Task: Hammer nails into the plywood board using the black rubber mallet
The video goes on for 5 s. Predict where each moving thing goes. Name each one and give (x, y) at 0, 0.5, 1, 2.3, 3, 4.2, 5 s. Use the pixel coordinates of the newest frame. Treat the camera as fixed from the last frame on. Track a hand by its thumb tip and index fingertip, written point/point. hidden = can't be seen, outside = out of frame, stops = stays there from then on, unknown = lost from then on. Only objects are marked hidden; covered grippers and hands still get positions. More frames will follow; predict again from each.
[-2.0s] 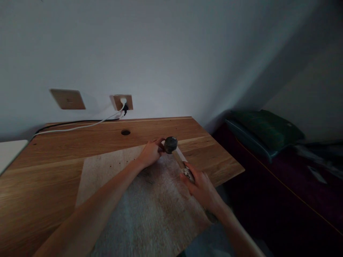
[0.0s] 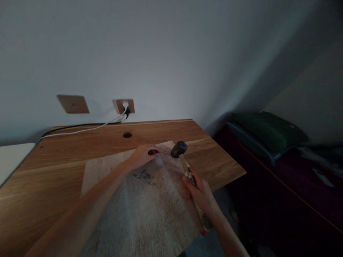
black rubber mallet: (186, 168) (185, 167) (171, 166) (180, 178) (181, 178) (166, 169) (176, 180)
left hand: (156, 155)/(161, 153) (155, 155)/(161, 153) (156, 156)/(159, 143) (149, 155)/(152, 154) (146, 158)/(149, 158) (149, 159)/(154, 147) (135, 180)/(139, 176)
right hand: (184, 175)/(183, 170) (183, 175)/(182, 169) (171, 176)/(170, 168) (179, 188)/(178, 181) (179, 187)/(179, 182) (164, 179)/(163, 170) (175, 190)/(176, 182)

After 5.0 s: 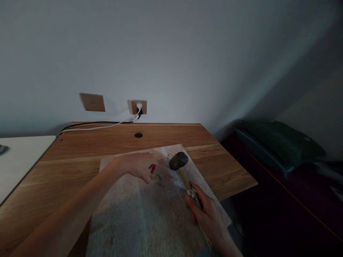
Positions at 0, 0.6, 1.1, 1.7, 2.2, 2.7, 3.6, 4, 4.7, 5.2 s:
black rubber mallet: (186, 183) (187, 183) (187, 183) (187, 183) (187, 183) (188, 183) (170, 173) (169, 175) (182, 184) (184, 183)
left hand: (147, 179)/(150, 175) (147, 158)/(151, 161) (151, 157)/(154, 160) (149, 157)/(153, 162) (151, 158)/(154, 162) (153, 160)/(156, 160) (153, 161)/(156, 155) (151, 161)/(157, 154) (154, 162)/(157, 155) (153, 179)/(159, 181)
right hand: (186, 194)/(185, 185) (186, 193)/(186, 184) (187, 192)/(185, 184) (187, 192)/(186, 183) (186, 192)/(185, 185) (187, 192)/(186, 184) (168, 184)/(168, 173) (168, 185)/(168, 174) (181, 194)/(181, 184) (183, 192)/(182, 184)

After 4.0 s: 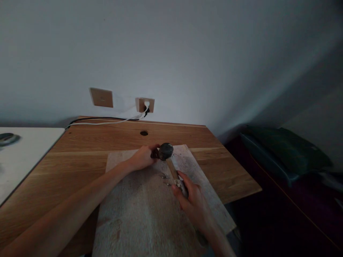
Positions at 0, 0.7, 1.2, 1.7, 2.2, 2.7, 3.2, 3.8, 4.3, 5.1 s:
black rubber mallet: (174, 174) (187, 184) (190, 183) (190, 182) (190, 184) (190, 183) (185, 180) (168, 175) (192, 188) (194, 190)
left hand: (157, 159)/(162, 152) (160, 161)/(163, 153) (158, 177)/(164, 179) (147, 157)/(150, 157) (150, 159)/(153, 158) (150, 159)/(153, 158) (149, 161)/(154, 156) (148, 160)/(155, 150) (150, 161)/(155, 155) (151, 159)/(153, 157)
right hand: (174, 184)/(173, 173) (187, 194)/(186, 184) (188, 192)/(187, 184) (188, 192)/(188, 184) (189, 192)/(187, 184) (188, 192)/(186, 184) (183, 191)/(183, 181) (167, 185)/(166, 175) (191, 198)/(190, 187) (196, 171)/(190, 170)

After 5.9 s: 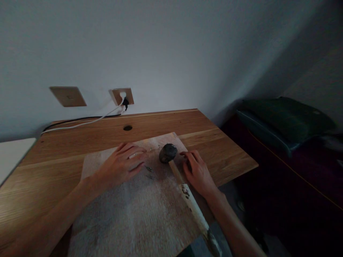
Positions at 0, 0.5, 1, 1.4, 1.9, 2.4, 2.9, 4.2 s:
left hand: (142, 162)/(148, 158) (146, 167)/(152, 165) (141, 169)/(144, 169) (141, 170)/(147, 168) (142, 169)/(146, 169) stops

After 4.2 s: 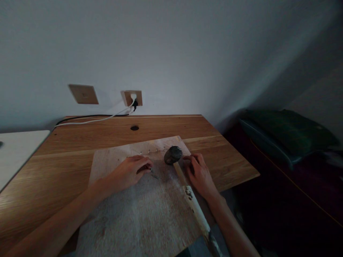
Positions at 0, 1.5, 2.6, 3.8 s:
small metal nail: (151, 169) (151, 172) (137, 151) (133, 154)
left hand: (147, 168)/(150, 170) (147, 169)/(152, 172) (134, 151)/(137, 150) (133, 155)/(132, 156)

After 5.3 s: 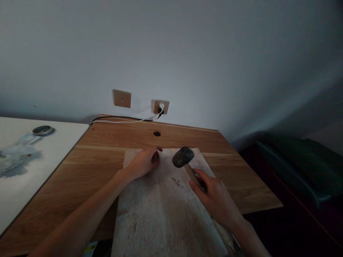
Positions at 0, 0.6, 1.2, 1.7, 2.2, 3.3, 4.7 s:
black rubber mallet: (196, 181) (178, 175) (200, 182) (207, 192) (207, 192) (175, 177) (206, 193)
left hand: (155, 161)/(161, 153) (156, 162)/(162, 152) (157, 162)/(162, 153) (172, 178)/(177, 181) (150, 158)/(154, 160) (149, 161)/(157, 152) (169, 181)/(175, 183)
right hand: (192, 180)/(188, 174) (175, 175)/(173, 167) (195, 181)/(194, 173) (202, 190)/(200, 182) (202, 190)/(200, 181) (170, 175)/(166, 166) (201, 190)/(198, 182)

